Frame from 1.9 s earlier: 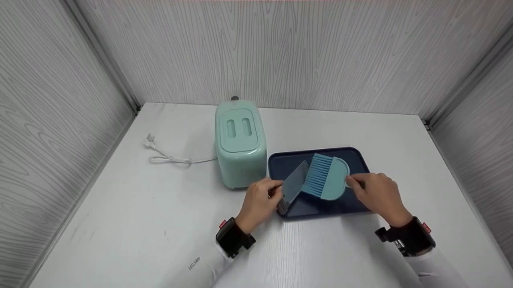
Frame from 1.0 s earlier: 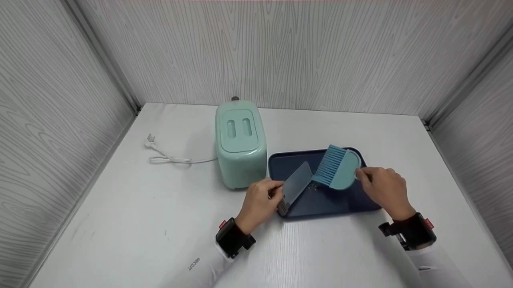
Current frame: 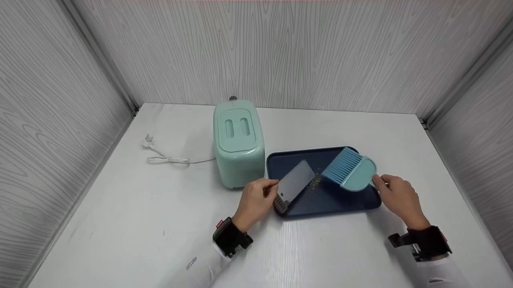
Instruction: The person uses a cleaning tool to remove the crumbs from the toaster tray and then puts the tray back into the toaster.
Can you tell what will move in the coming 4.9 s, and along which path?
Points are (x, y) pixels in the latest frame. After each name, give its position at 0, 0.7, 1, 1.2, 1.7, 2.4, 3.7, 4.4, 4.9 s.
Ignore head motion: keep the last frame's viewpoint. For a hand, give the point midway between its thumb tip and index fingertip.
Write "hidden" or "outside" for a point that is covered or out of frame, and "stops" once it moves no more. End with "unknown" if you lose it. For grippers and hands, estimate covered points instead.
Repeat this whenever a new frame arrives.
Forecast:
teal hand brush with blue bristles: (361, 174) (375, 172) (387, 170) (396, 169) (407, 174) (407, 179) (405, 185) stops
metal toaster crumb tray with gray handle: (294, 185) (288, 184) (284, 187) stops
left hand: (274, 181) (266, 183) (263, 185) stops
right hand: (372, 180) (387, 178) (399, 177) (406, 176) (417, 180) (419, 185) (413, 194) (410, 187) (375, 183)

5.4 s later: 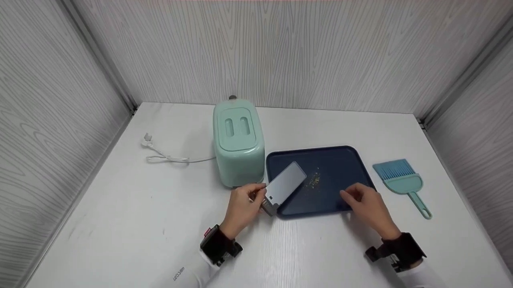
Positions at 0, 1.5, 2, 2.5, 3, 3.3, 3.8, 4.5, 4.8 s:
metal toaster crumb tray with gray handle: (284, 186) (293, 181) (293, 180) (292, 181) (286, 190) (282, 200) (273, 212) (261, 219) (258, 218)
left hand: (263, 184) (272, 178) (272, 179) (271, 179) (263, 171) (257, 169) (248, 165) (236, 154) (235, 153)
right hand: (338, 190) (280, 203) (278, 200) (281, 201) (285, 214) (284, 224) (280, 237) (270, 241) (268, 238)

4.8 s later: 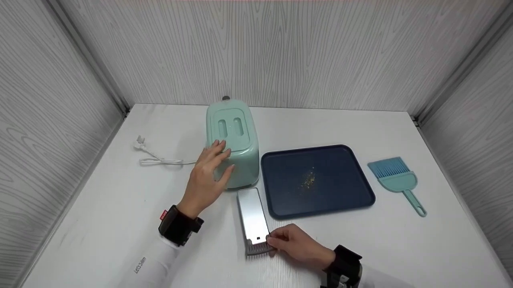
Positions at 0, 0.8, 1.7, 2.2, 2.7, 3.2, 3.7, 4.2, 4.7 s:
metal toaster crumb tray with gray handle: (253, 220) (248, 217) (246, 210) (244, 207) (243, 204) (242, 200) (241, 197) stops
right hand: (263, 240) (257, 235) (253, 229) (251, 224) (250, 221) (248, 216) (248, 211) stops

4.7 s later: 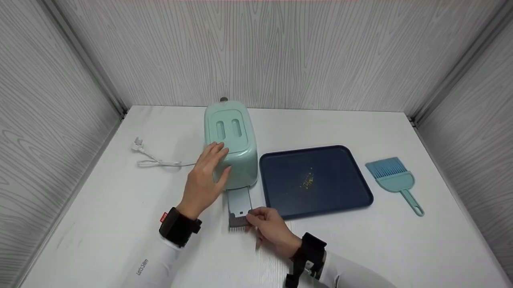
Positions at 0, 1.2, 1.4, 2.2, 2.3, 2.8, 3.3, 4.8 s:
right hand: (243, 212) (242, 203) (241, 202) (239, 199) (239, 199) (240, 194) (241, 191) (238, 186)

